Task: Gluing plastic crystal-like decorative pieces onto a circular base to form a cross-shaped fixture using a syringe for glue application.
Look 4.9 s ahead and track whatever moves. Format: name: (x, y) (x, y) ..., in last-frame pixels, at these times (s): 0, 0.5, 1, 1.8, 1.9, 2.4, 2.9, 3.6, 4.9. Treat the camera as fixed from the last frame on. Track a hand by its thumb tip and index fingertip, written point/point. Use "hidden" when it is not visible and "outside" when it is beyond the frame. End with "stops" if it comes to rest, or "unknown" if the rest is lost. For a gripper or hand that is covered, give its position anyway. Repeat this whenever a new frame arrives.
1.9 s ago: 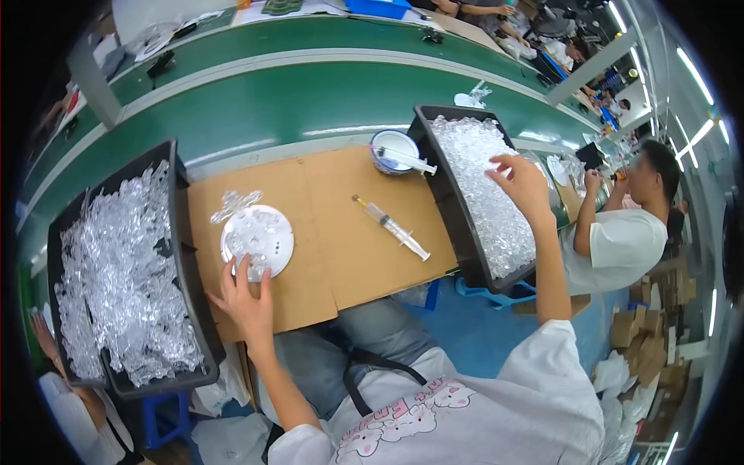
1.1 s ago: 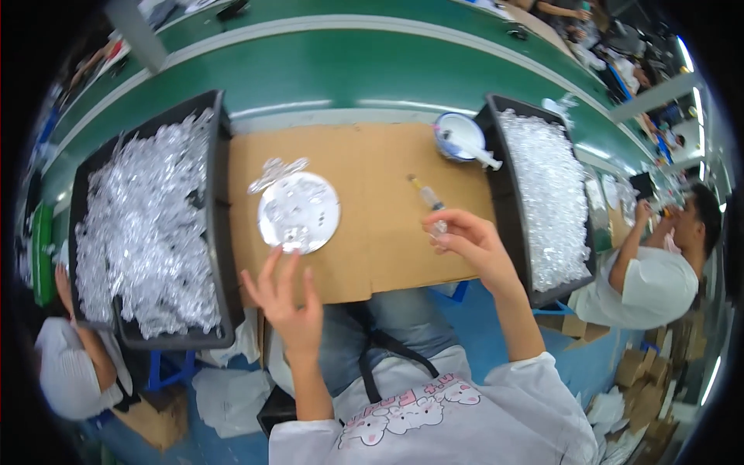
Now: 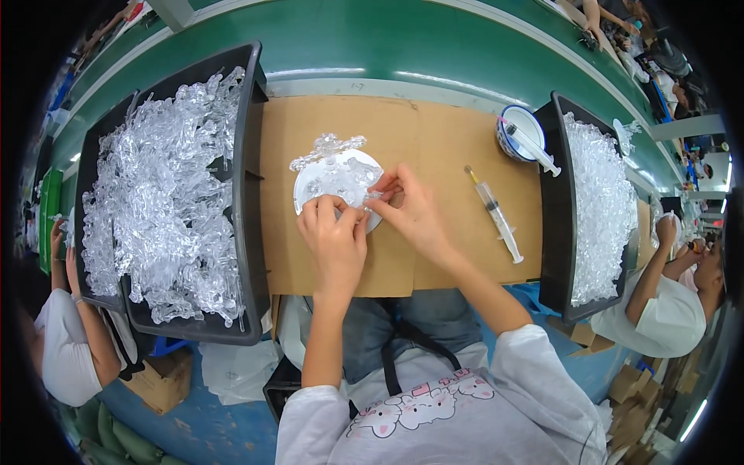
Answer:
white round base with clear cross: (338, 186) (336, 188) (363, 187) (359, 185) (360, 185) (360, 184) (361, 185) (362, 186) (352, 188)
syringe with yellow needle: (495, 214) (493, 218) (436, 221) (413, 220) (414, 220) (413, 219) (415, 218) (418, 239) (413, 245)
left hand: (365, 218)/(359, 216) (357, 220)/(352, 215) (346, 190)/(349, 161) (341, 188)/(345, 171) (341, 188)/(345, 170) (342, 188)/(346, 170) (346, 188)/(350, 171) (347, 189)/(350, 172) (356, 204)/(347, 173)
right hand: (369, 202)/(383, 186) (497, 239)/(506, 212) (446, 246)/(446, 233) (428, 242)/(426, 231) (428, 242)/(426, 231) (428, 243)/(427, 232) (430, 241)/(428, 231) (436, 260)/(433, 250) (429, 268)/(428, 257)

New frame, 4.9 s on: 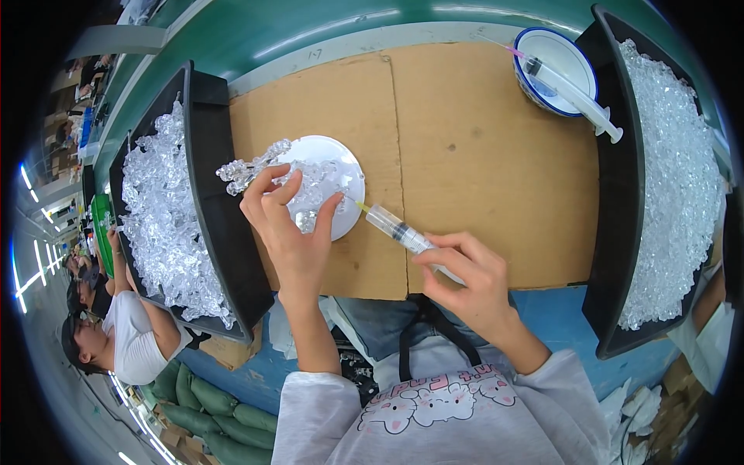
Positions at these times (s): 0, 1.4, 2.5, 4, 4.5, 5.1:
white round base with clear cross: (316, 186) (313, 188) (299, 198) (303, 193) (313, 185) (310, 188)
syringe with yellow needle: (410, 238) (451, 221) (413, 194) (491, 186) (516, 192) (512, 194)
left hand: (335, 197)/(300, 174) (308, 184)/(302, 166) (318, 173)/(313, 164) (276, 203)/(259, 185) (267, 177)/(258, 170) (260, 166)/(248, 154)
right hand: (433, 266)/(425, 257) (474, 251)/(470, 239) (446, 216)/(431, 207) (512, 216)/(506, 205) (533, 225)/(532, 215) (528, 226)/(527, 215)

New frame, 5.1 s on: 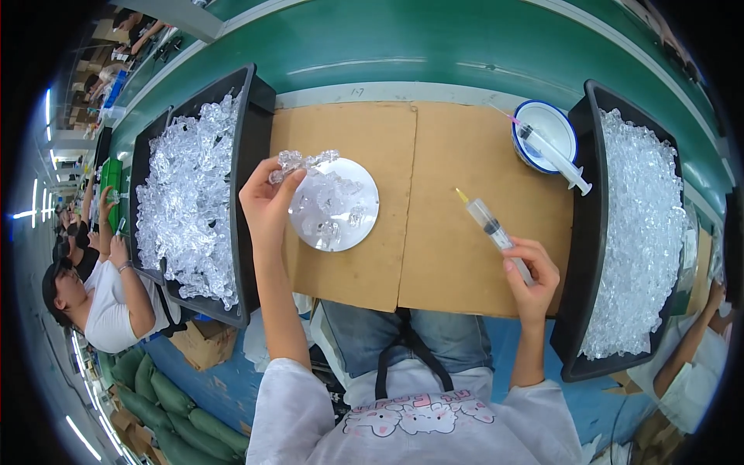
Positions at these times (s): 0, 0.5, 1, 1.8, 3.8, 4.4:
left hand: (296, 172)/(288, 159) (339, 199)/(328, 163) (339, 203)/(333, 183) (335, 200)/(325, 184) (330, 198)/(331, 188) (334, 238)/(322, 221)

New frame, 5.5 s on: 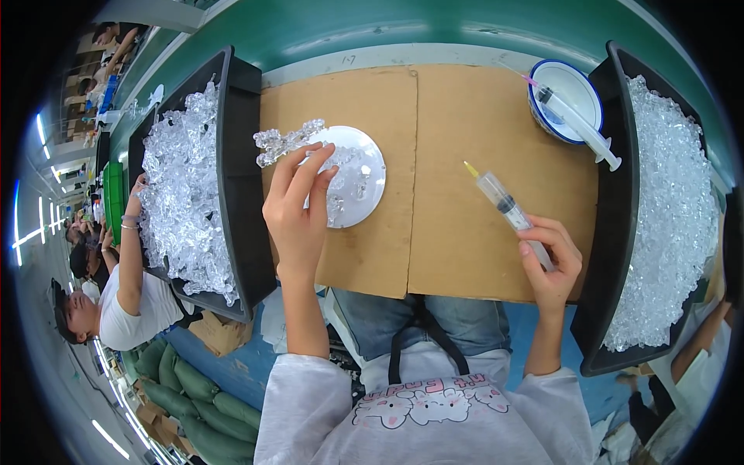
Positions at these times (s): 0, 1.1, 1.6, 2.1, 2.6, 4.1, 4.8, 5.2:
white round base with clear cross: (337, 174) (331, 171) (327, 171) (323, 171) (317, 173) outside stops
syringe with yellow needle: (510, 210) (430, 194) (427, 193) (421, 196) (425, 193) (537, 195) stops
white round base with clear cross: hidden (165, 87) (165, 87) (165, 87) (165, 87) (261, 25) (338, 167) (310, 179)
left hand: (325, 168)/(329, 147) (340, 169)/(337, 147) unknown
right hand: (524, 244)/(524, 233) (458, 219)/(449, 208) (456, 219)/(447, 206) (452, 223)/(441, 210) (454, 219)/(445, 207) (565, 255)/(577, 236) (545, 227)/(547, 207) (196, 135)/(208, 112)

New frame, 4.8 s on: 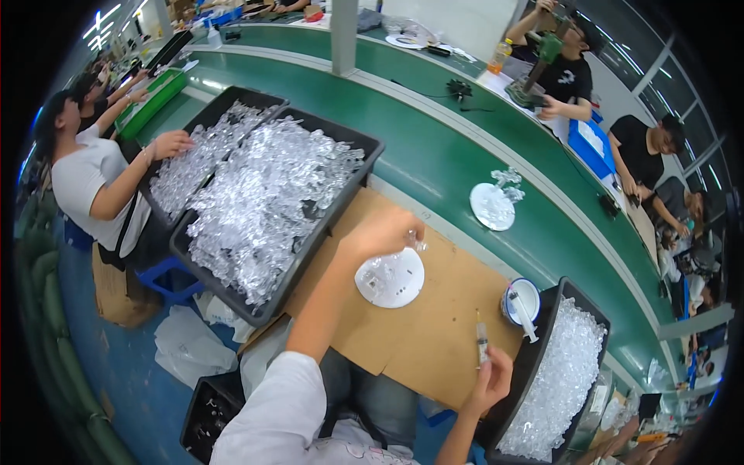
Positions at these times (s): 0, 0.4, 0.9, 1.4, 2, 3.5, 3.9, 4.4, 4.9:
clear plastic figurine: hidden hidden (400, 172) (434, 261) (430, 260) (439, 265) (435, 262) (430, 264) (437, 260)
left hand: (414, 235)/(420, 226) (391, 294)/(389, 262) (357, 305)/(351, 274) (381, 272)/(384, 248) stops
right hand: (486, 359)/(491, 349) (309, 167)/(326, 161) (397, 177)/(402, 163) (433, 258)/(437, 255) (425, 258)/(433, 254) (436, 264)/(439, 262) (430, 263)/(435, 262) (423, 267)/(431, 260) (432, 259)/(437, 259)

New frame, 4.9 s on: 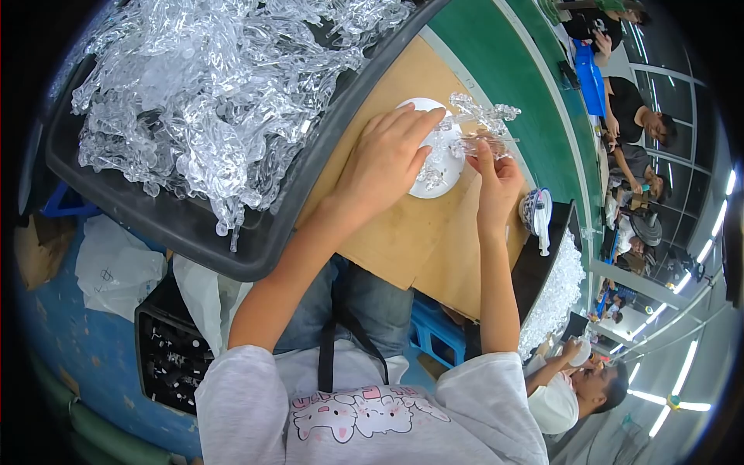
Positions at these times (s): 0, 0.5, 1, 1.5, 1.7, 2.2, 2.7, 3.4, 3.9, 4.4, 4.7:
white round base with clear cross: (427, 146) (424, 147) (426, 146) (426, 147) (423, 147) (427, 146) (428, 145) (408, 159) (406, 161) (417, 166) (424, 167)
clear plastic figurine: (482, 145) (470, 153) (482, 145) (477, 149) (476, 146) (486, 147) (475, 144) (394, 133) (393, 134) (399, 142) (405, 144)
small clear crystal piece: hidden hidden hidden hidden hidden hidden hidden hidden (577, 258) (447, 178) (424, 177)
left hand: (426, 147)/(440, 113) (422, 147)/(438, 114) (425, 148)/(440, 113) (425, 147)/(441, 112) (422, 148)/(439, 113) (426, 148)/(442, 113) (423, 146)/(438, 112) (380, 154)/(385, 116) (380, 155)/(387, 117) (395, 163)/(395, 112) (412, 165)/(401, 100)
right hand: (482, 143)/(478, 142) (461, 155)/(468, 146) (487, 144)/(479, 149) (467, 151)/(474, 143) (468, 149)/(475, 141) (482, 145)/(477, 151) (466, 148)/(471, 143) (560, 256)/(567, 248) (580, 264)/(580, 255) (455, 188)/(446, 183) (428, 183)/(428, 180)

